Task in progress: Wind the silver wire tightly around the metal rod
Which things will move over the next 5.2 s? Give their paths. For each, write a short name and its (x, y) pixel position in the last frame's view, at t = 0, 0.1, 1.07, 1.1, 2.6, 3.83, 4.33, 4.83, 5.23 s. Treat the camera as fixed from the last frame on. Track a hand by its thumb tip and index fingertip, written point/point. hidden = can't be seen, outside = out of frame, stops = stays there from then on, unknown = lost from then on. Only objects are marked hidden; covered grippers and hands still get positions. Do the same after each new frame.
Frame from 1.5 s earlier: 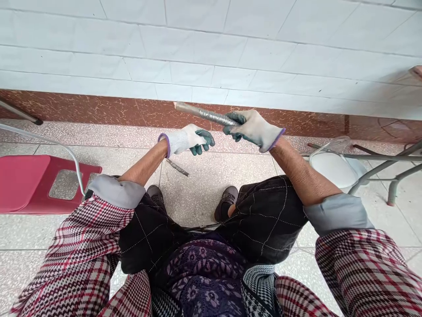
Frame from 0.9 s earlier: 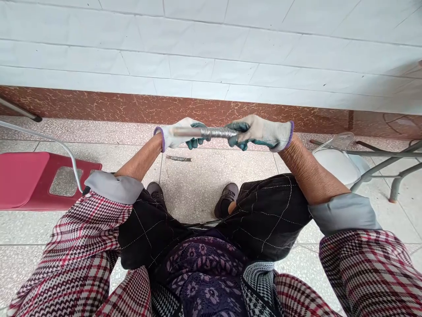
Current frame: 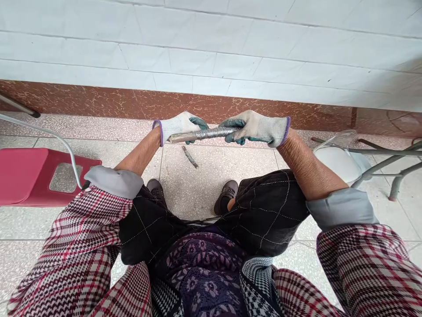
thick rod wrapped in silver wire: (210, 132) (210, 132) (204, 105) (204, 102) (222, 143) hidden (219, 116) (214, 117) (223, 133)
thin stick spool of silver wire: (190, 158) (189, 156) (191, 146) (191, 146) (189, 144) (200, 160) (203, 164) (205, 152) (203, 169)
left hand: (201, 134)/(207, 133) (204, 134)/(209, 132) (205, 102)/(208, 102) (205, 105)/(207, 103) (197, 128)/(200, 126) (195, 133)/(200, 133) (199, 131)/(204, 131) (205, 134)/(209, 134) (196, 131)/(199, 129)

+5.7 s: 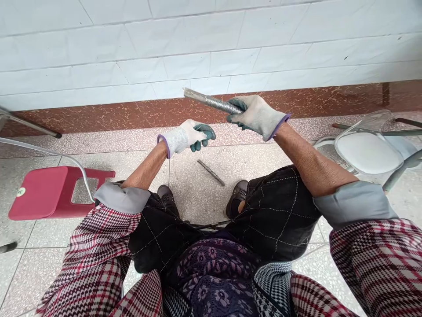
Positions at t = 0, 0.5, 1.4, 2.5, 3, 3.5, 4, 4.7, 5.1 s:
thick rod wrapped in silver wire: (220, 105) (217, 136) (218, 123) (230, 140) (223, 106) (224, 144) (196, 110) (201, 122) (202, 112)
thin stick spool of silver wire: (211, 173) (205, 180) (205, 179) (191, 182) (190, 182) (189, 182) (190, 179) (190, 179) (195, 186)
left hand: (208, 137)/(214, 137) (197, 130)/(204, 132) (201, 131)/(207, 133) (194, 130)/(200, 133) (208, 131)/(213, 133) (200, 131)/(206, 129) (202, 106)/(202, 110) (207, 121)/(201, 118) (192, 100)/(193, 96)
right hand: (229, 121)/(226, 118) (228, 143)/(225, 138) (230, 136)/(224, 129) (227, 141)/(229, 138) (232, 122)/(228, 117) (236, 144)/(234, 137) (206, 131)/(203, 121) (207, 126)/(199, 117) (199, 116)/(199, 111)

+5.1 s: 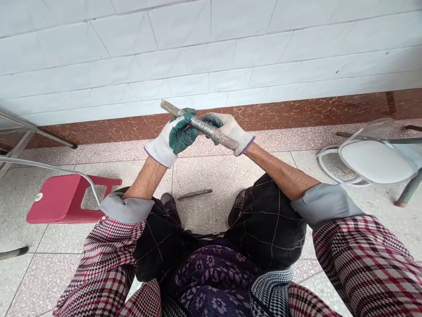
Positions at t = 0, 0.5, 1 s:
thick rod wrapped in silver wire: (200, 125) (213, 103) (185, 101)
thin stick spool of silver wire: (195, 194) (185, 183) (194, 188)
left hand: (191, 115)/(192, 112) (181, 104)/(194, 113) (191, 125)/(190, 129)
right hand: (197, 129)/(198, 125) (220, 93)/(210, 103) (202, 139)/(200, 141)

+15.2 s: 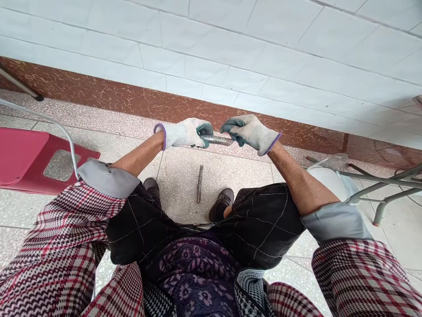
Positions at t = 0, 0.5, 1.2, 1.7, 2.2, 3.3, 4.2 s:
thick rod wrapped in silver wire: (206, 137) (187, 125) (186, 120) (199, 108) hidden hidden hidden
thin stick spool of silver wire: (200, 183) (199, 181) (199, 177) (199, 177) (198, 173) (196, 166) (197, 171)
left hand: (204, 148)/(211, 141) (191, 134)/(198, 127) (192, 130)/(199, 122) (200, 117)/(206, 103) unknown
right hand: (227, 132)/(220, 134) (217, 144)/(209, 146) (210, 147)/(204, 148) (213, 148)/(204, 149) (223, 132)/(221, 135) unknown

